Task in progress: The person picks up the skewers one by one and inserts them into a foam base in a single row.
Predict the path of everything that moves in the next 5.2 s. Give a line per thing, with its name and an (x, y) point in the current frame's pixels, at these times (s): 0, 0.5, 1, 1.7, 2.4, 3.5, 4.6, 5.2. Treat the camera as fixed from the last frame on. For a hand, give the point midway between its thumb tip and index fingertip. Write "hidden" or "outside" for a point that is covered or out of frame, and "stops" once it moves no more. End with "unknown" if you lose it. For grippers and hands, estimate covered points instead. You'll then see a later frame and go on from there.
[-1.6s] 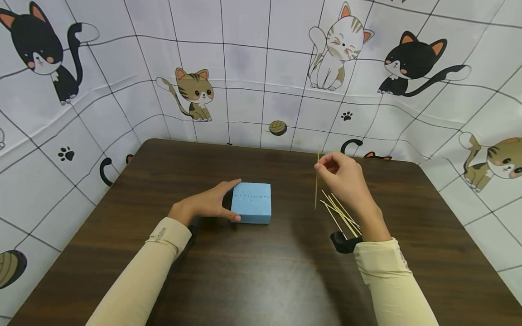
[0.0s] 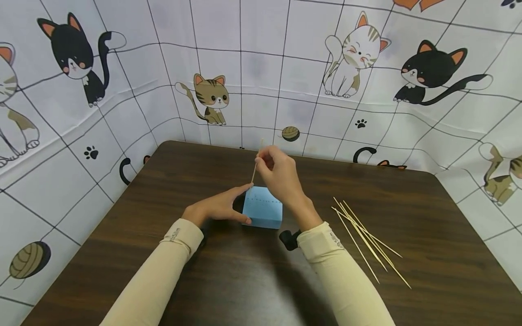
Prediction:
thin bamboo skewer: hidden hidden hidden hidden hidden (367, 233) (339, 201) (291, 179)
right hand: (254, 160) (253, 166) (252, 167) (299, 173) (345, 207) (360, 230) (333, 181) (292, 157)

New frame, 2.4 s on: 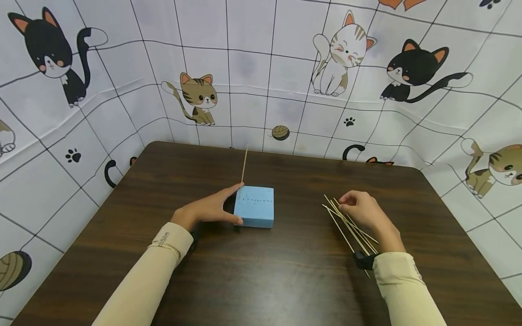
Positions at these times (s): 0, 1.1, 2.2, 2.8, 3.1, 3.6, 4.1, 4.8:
thin bamboo skewer: hidden (357, 230) (330, 199) (282, 178) (264, 172) (251, 170) (250, 170) (247, 172)
right hand: (336, 204) (350, 227) (323, 179) (282, 156) (265, 152) (250, 153) (249, 153) (244, 164)

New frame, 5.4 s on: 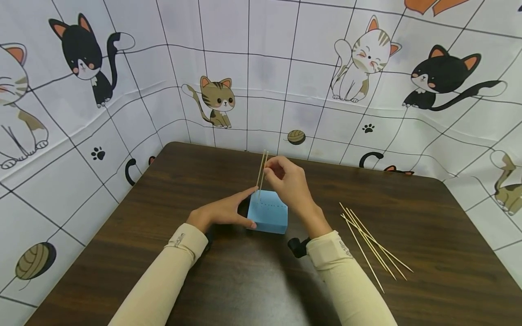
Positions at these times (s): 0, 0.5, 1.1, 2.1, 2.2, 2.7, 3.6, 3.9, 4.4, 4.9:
thin bamboo skewer: hidden hidden hidden (373, 240) (374, 240) (376, 215) (316, 174) (297, 170) (276, 170) (272, 172)
right hand: (263, 169) (317, 175) (361, 215) (367, 237) (368, 237) (370, 211) (314, 173) (295, 172) (273, 172) (269, 175)

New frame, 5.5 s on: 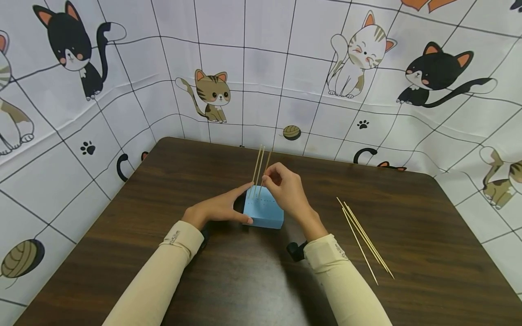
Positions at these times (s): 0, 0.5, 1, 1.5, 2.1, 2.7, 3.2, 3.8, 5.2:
thin bamboo skewer: hidden hidden hidden hidden (368, 234) (366, 235) (373, 237) (353, 204) (281, 166)
right hand: (262, 177) (266, 178) (304, 188) (354, 212) (362, 230) (362, 236) (365, 227) (349, 197) (276, 166)

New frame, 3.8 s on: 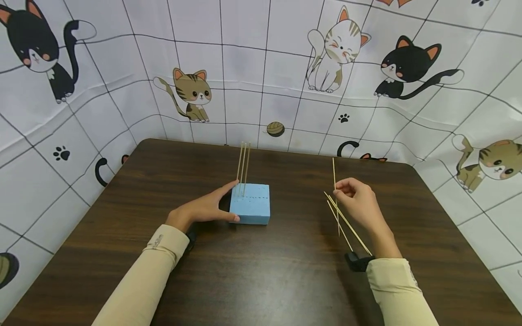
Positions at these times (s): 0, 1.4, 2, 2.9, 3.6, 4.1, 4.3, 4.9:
thin bamboo skewer: (336, 197) (264, 163) (254, 165) (251, 168) stops
right hand: (331, 190) (258, 163) (249, 165) (251, 170) (304, 185) (335, 205) (342, 216) (343, 224)

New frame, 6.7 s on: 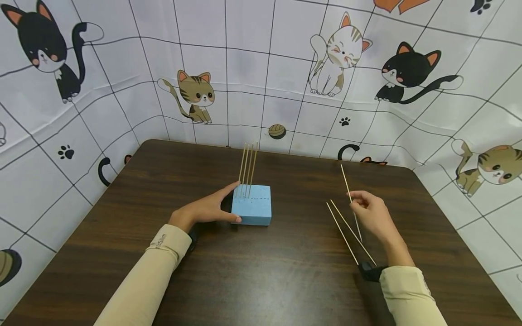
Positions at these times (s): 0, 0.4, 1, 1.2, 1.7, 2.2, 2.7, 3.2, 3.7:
thin bamboo skewer: (352, 203) (327, 189) (286, 173) (274, 166) (263, 168) (260, 167) (257, 172) stops
right hand: (346, 198) (323, 184) (283, 170) (270, 169) (259, 171) (256, 173) (253, 178) (253, 180) (274, 180)

